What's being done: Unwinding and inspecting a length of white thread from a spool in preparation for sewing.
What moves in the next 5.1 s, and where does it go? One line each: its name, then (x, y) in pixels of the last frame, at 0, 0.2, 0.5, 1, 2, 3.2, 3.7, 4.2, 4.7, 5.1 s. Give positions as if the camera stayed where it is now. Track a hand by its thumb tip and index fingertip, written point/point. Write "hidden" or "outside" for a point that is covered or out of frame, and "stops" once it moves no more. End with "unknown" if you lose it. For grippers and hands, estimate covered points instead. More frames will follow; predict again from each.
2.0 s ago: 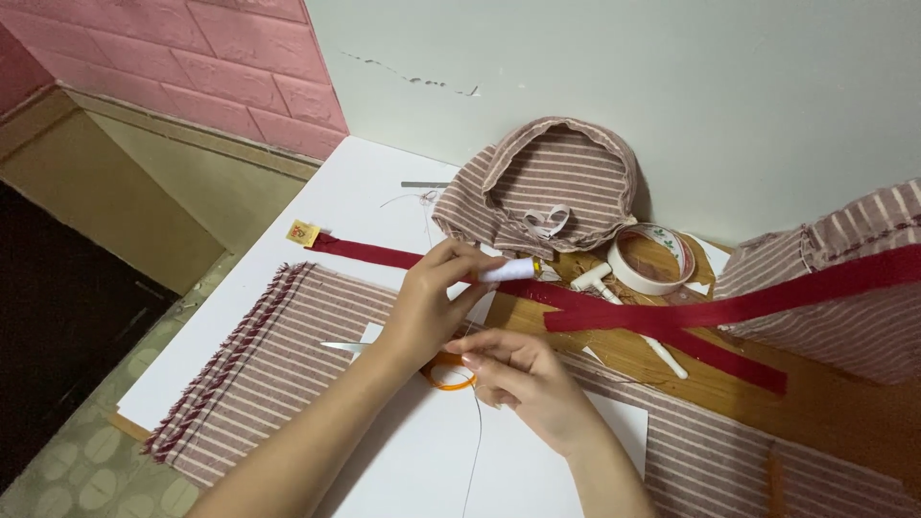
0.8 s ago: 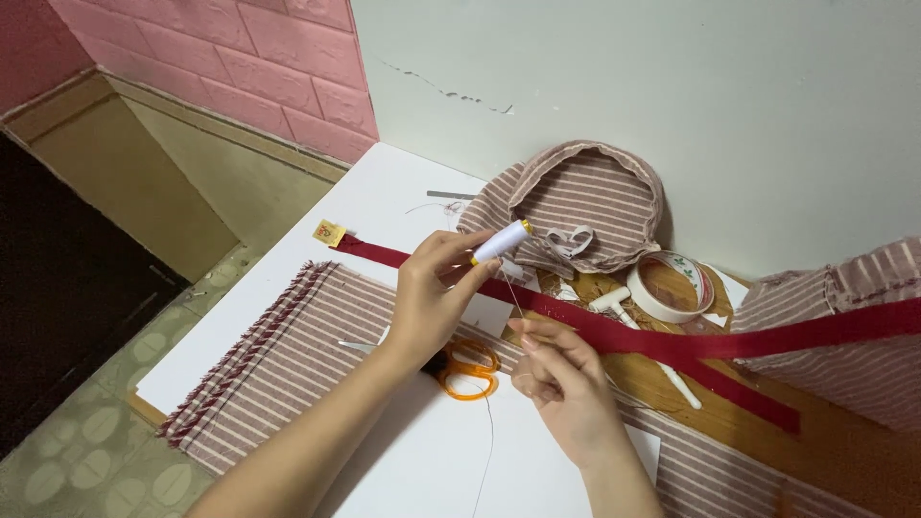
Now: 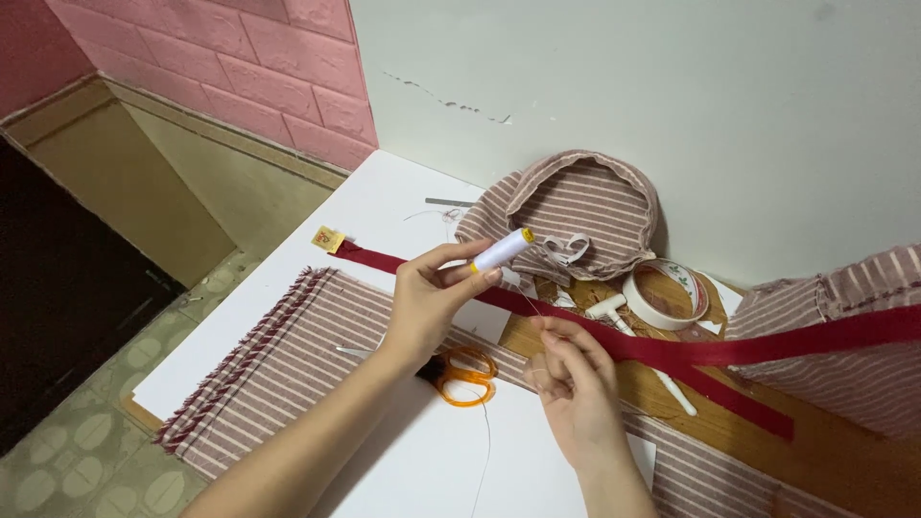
spool of white thread with yellow core: (501, 252) (502, 249) (501, 248) (505, 248) (517, 266) (514, 270) (499, 298) (523, 347) (523, 310) (538, 307)
left hand: (495, 279)/(489, 246) (496, 277)/(490, 246) (494, 276)/(489, 246) (485, 269)/(494, 249) (489, 264)/(491, 304) (501, 267)/(513, 288) (510, 286)/(510, 304) (528, 309)/(524, 330) (516, 293)/(522, 292) (520, 297)/(527, 289)
right hand: (546, 338)/(533, 322) (537, 340)/(525, 325) (528, 342)/(513, 328) (536, 339)/(519, 332) (535, 332)/(523, 326) (547, 332)/(537, 329) (550, 336)/(538, 334) (545, 337)/(533, 327) (538, 334)/(531, 319) (528, 339)/(524, 318)

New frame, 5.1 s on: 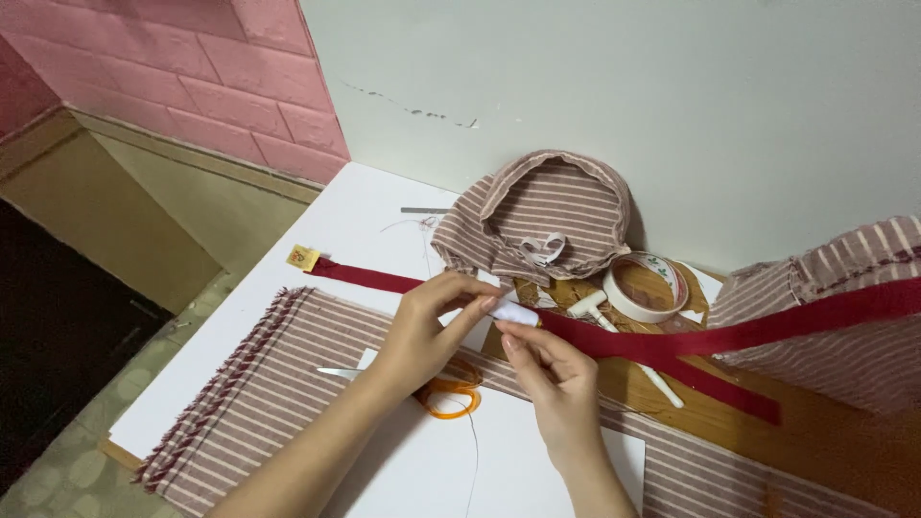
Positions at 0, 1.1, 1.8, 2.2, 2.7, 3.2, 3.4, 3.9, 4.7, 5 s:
left hand: (492, 304)/(499, 295) (486, 299)/(497, 271) (490, 309)/(504, 280) (484, 298)/(496, 272) (484, 296)/(495, 275) (483, 295)/(496, 282) (484, 297)/(499, 286) (485, 291)/(502, 313) (495, 294)/(492, 325) (492, 300)/(505, 310)
right hand: (506, 345)/(501, 323) (497, 351)/(490, 335) (495, 354)/(486, 337) (495, 350)/(486, 332) (497, 344)/(489, 327) (504, 340)/(496, 324) (506, 339)/(499, 324) (509, 337)/(516, 309) (505, 341)/(504, 317) (508, 340)/(508, 318)

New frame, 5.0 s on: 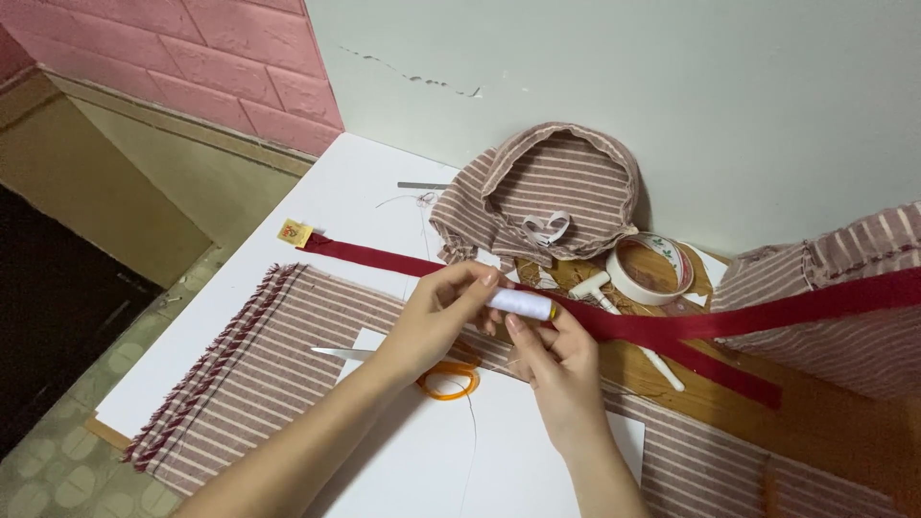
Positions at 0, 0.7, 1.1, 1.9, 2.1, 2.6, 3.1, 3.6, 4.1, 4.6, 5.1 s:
left hand: (495, 279)/(508, 290) (500, 288)/(515, 273) (499, 286)/(513, 266) (505, 294)/(517, 276) (501, 287)/(515, 270) (499, 286)/(512, 272) (497, 287)/(510, 283) (499, 288)/(507, 285) (493, 282)/(496, 295) (489, 276)/(491, 298) (489, 274)/(488, 299)
right hand: (511, 321)/(510, 298) (514, 318)/(507, 305) (513, 324)/(507, 317) (504, 331)/(500, 325) (507, 328)/(502, 321) (512, 324)/(506, 314) (512, 323)/(504, 323) (506, 327)/(503, 333) (506, 325)/(501, 325) (536, 312)/(515, 326) (523, 314)/(507, 308)

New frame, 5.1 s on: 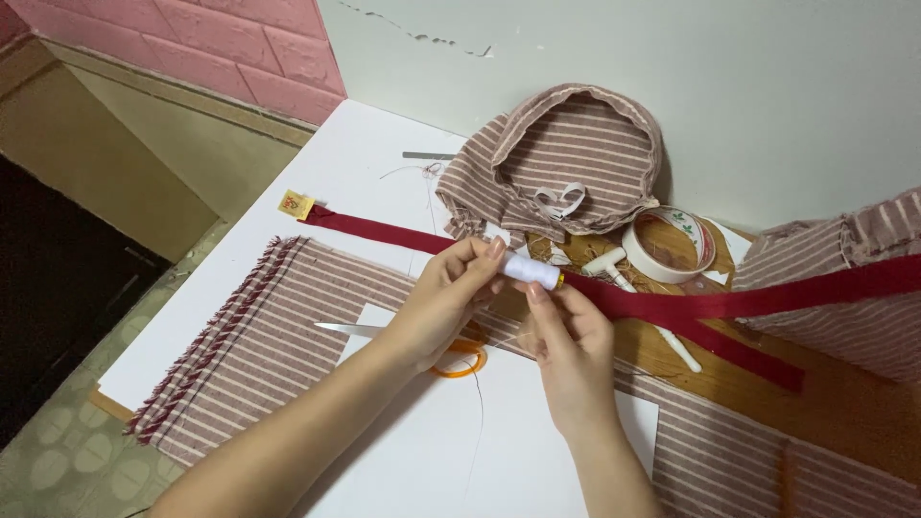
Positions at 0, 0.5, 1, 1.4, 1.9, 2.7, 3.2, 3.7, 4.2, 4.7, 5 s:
left hand: (499, 248)/(498, 274) (513, 264)/(526, 261) (521, 267)/(537, 258) (521, 273)/(534, 256) (517, 271)/(526, 255) (514, 267)/(523, 250) (513, 266)/(522, 253) (510, 260)/(520, 261) (506, 258)/(506, 278) (530, 289)/(534, 250) (529, 291)/(541, 260)
right hand: (535, 290)/(517, 284) (541, 295)/(542, 288) (535, 295)/(534, 270) (531, 295)/(533, 271) (531, 299)/(527, 287) (526, 301)/(521, 287) (533, 295)/(531, 289) (535, 293)/(534, 294) (531, 291)/(526, 275) (543, 292)/(532, 280) (544, 287)/(535, 278)

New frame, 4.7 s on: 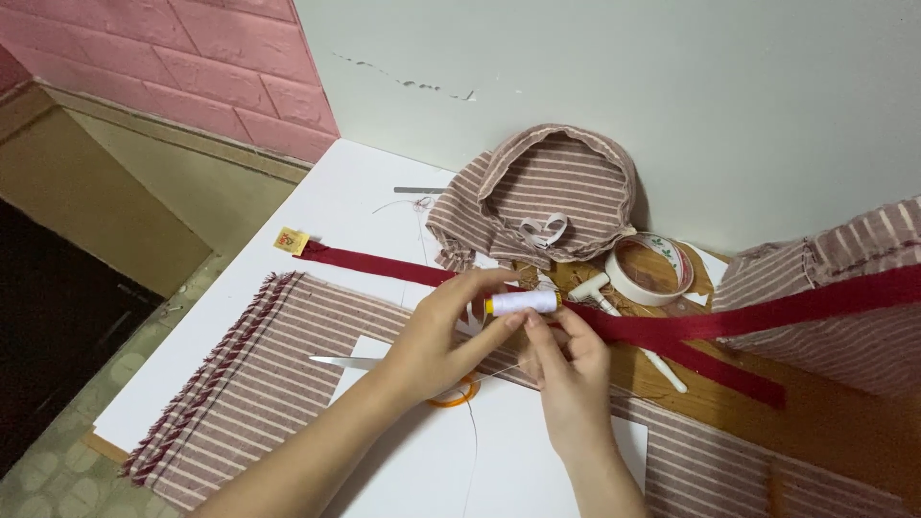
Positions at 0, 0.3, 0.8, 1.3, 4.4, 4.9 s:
left hand: (516, 317)/(519, 279) (515, 319)/(525, 289) (505, 301)/(515, 278) (501, 293)/(514, 281) unknown

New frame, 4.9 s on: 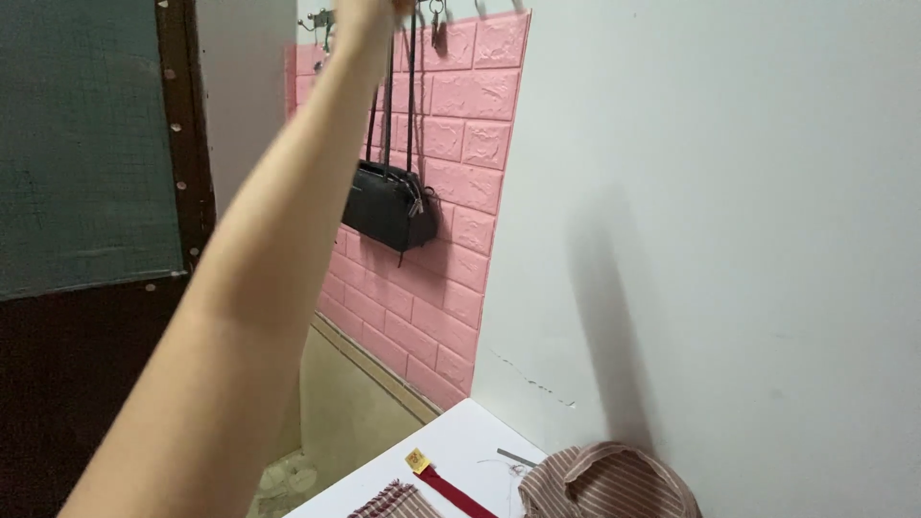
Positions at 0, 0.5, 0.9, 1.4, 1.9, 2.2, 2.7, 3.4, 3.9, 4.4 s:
spool of white thread with yellow core: hidden (629, 421) (658, 433) (657, 436) (651, 421) (658, 426) (658, 425) (664, 433) stops

